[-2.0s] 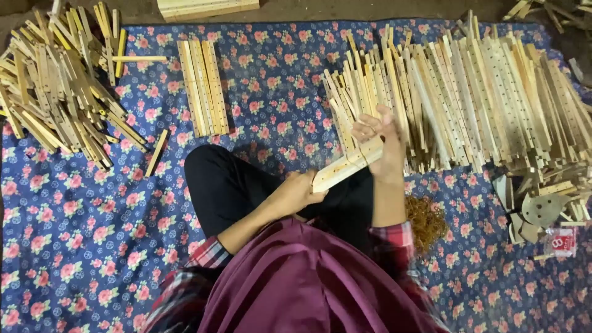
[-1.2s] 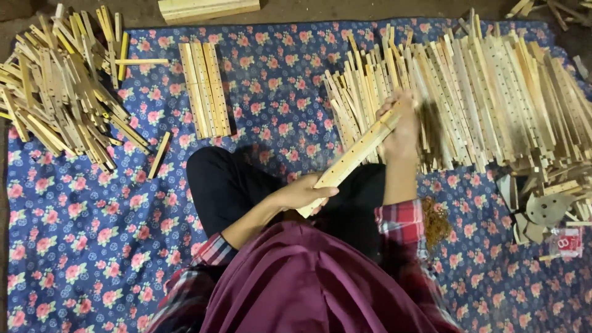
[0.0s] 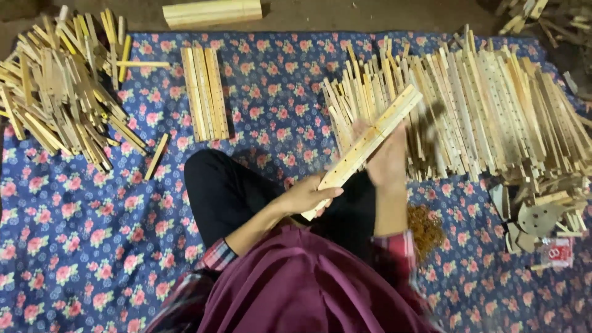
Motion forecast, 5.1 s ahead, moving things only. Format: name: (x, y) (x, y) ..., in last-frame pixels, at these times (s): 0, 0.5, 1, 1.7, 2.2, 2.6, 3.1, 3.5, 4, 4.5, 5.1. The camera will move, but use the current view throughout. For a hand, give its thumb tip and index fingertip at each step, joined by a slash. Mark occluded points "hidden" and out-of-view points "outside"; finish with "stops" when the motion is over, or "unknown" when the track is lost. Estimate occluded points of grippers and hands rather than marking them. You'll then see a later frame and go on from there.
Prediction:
bundle of drilled wooden sticks: (362, 152) (360, 150) (357, 143) (347, 157) (329, 165) (270, 118) (226, 82) (225, 81) (227, 88) stops
left hand: (336, 191)/(334, 188) (340, 186)/(336, 184) (341, 180)/(337, 178) (339, 190)/(334, 191) (316, 201)/(312, 197) (274, 155)/(265, 147) (237, 133)/(238, 114) (239, 134)/(240, 120) (273, 146)/(271, 135) (316, 210)/(317, 199) (313, 174)/(318, 170)
right hand: (411, 118)/(381, 107) (391, 126)/(364, 117) (356, 132)/(337, 134) (346, 147)/(334, 149) (313, 189)/(323, 176) (267, 141)/(273, 131) (234, 108)/(240, 98) (233, 106)/(234, 96) (351, 142)/(354, 134) (352, 139)/(353, 140) (361, 149)/(366, 151)

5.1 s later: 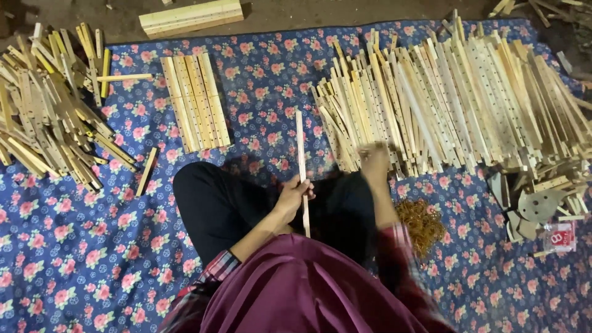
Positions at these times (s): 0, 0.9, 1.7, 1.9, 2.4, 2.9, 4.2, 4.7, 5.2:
bundle of drilled wooden sticks: (302, 172) (317, 153) (317, 159) (317, 159) (301, 158) (307, 153) (314, 162) (308, 160) (310, 148)
left hand: (308, 180)/(312, 175) (321, 170)/(326, 157) (322, 172)/(327, 162) (325, 170)/(327, 159) (307, 157)/(311, 152) (312, 158)/(314, 153) (318, 162)/(320, 160) (307, 147)/(312, 152) (299, 134)/(312, 135)
right hand: (356, 150)/(362, 152) (322, 206)/(326, 196) (320, 212)/(317, 199) (317, 212)/(316, 203) (377, 133)/(385, 124) (322, 178)/(326, 169) (314, 195)/(307, 201) (385, 136)/(389, 129) (322, 191)/(325, 181)

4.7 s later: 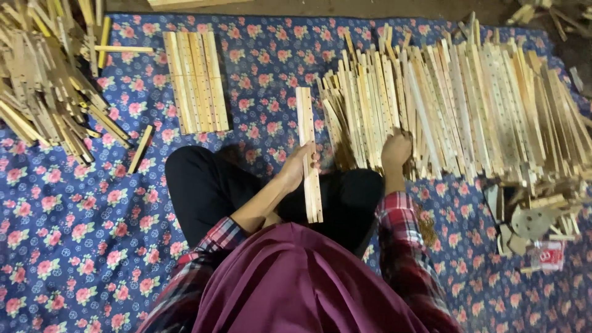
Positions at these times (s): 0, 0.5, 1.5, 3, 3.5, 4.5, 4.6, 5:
bundle of drilled wooden sticks: (309, 155) (313, 143) (301, 151) (312, 150) (313, 155) (296, 155) stops
left hand: (310, 142)/(314, 147) (303, 128)/(315, 130) (305, 142)/(307, 147) (314, 148)/(317, 149) (313, 153)/(315, 151) (300, 147)/(305, 148) stops
right hand: (389, 137)/(394, 130) (321, 188)/(325, 179) (372, 148)/(372, 149) (311, 183)/(323, 176) (311, 186)/(322, 182) (388, 135)/(388, 132) (386, 135)/(388, 131) (378, 141)/(383, 137)

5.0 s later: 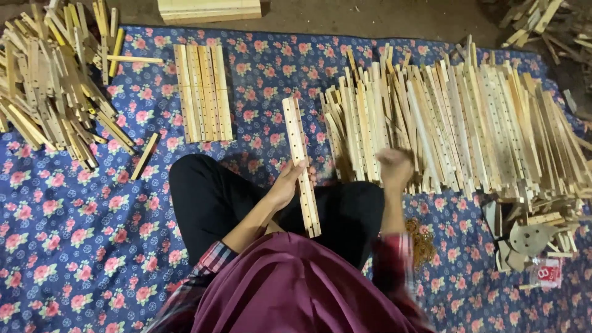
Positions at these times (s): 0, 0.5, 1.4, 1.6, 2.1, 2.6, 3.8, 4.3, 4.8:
bundle of drilled wooden sticks: (302, 166) (313, 167) (322, 175) (321, 174) (321, 172) (326, 172) (318, 213) (313, 219) (314, 214)
left hand: (306, 160)/(312, 161) (313, 166)/(311, 160) (327, 182)/(328, 170) (327, 185)/(327, 170) (332, 175)/(333, 174) (336, 182)/(332, 192) (323, 221)/(309, 215) (322, 235)/(305, 233) (320, 226)/(307, 224)
right hand: (380, 157)/(385, 153) (316, 212)/(329, 203) (319, 207)/(310, 212) (313, 211)/(312, 213) (316, 206)/(311, 205) (310, 211)/(322, 199) (359, 209)/(376, 186) (374, 212)/(378, 199) (411, 220)/(414, 222)

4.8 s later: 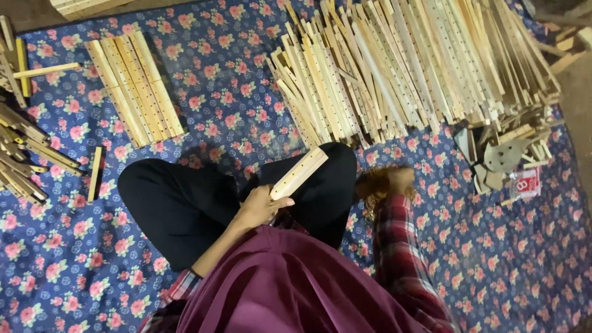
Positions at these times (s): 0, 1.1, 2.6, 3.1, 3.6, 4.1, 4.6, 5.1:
bundle of drilled wooden sticks: (282, 189) (284, 169) (261, 177) (294, 171) (299, 149) (297, 138) (305, 138) (299, 142)
thin brown rubber band: hidden (294, 189) (295, 160) (311, 130) (325, 102) (312, 97) (319, 113) (305, 130)
left hand: (290, 200)/(278, 200) (293, 185)/(284, 181) (274, 186)/(261, 176) (289, 208)/(292, 192) (295, 185)/(293, 178) (294, 174)/(293, 167) (295, 177)/(292, 173) (295, 176)/(291, 177)
right hand: (393, 167)/(397, 168) (303, 204)/(296, 210) (298, 152)/(302, 142) (365, 83)/(350, 90) (319, 99)/(308, 107) (309, 118)/(286, 109) (337, 91)/(314, 89) (327, 103)/(306, 95)

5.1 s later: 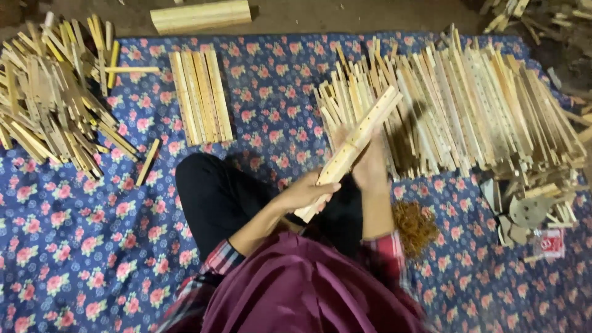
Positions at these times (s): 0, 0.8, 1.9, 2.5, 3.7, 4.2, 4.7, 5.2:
bundle of drilled wooden sticks: (348, 154) (336, 168) (245, 97) (231, 91) stops
thin brown rubber band: (352, 146) (340, 162) (243, 90) hidden hidden hidden hidden hidden
single drilled wooden stick: hidden hidden hidden hidden hidden (324, 163) (300, 156) (303, 144)
left hand: (338, 185)/(333, 186) (330, 191)/(327, 191) (241, 120)/(241, 114) (245, 122)/(240, 108) (305, 188)/(307, 186) (313, 167)/(315, 167) (309, 162)/(311, 158) (313, 154)/(315, 146)
right hand: (379, 124)/(357, 117) (333, 167)/(331, 158) (254, 117)/(251, 109) (247, 114)/(249, 96) (345, 145)/(357, 140) (356, 139)/(346, 144) (349, 154)/(371, 139) (352, 144)/(352, 139)

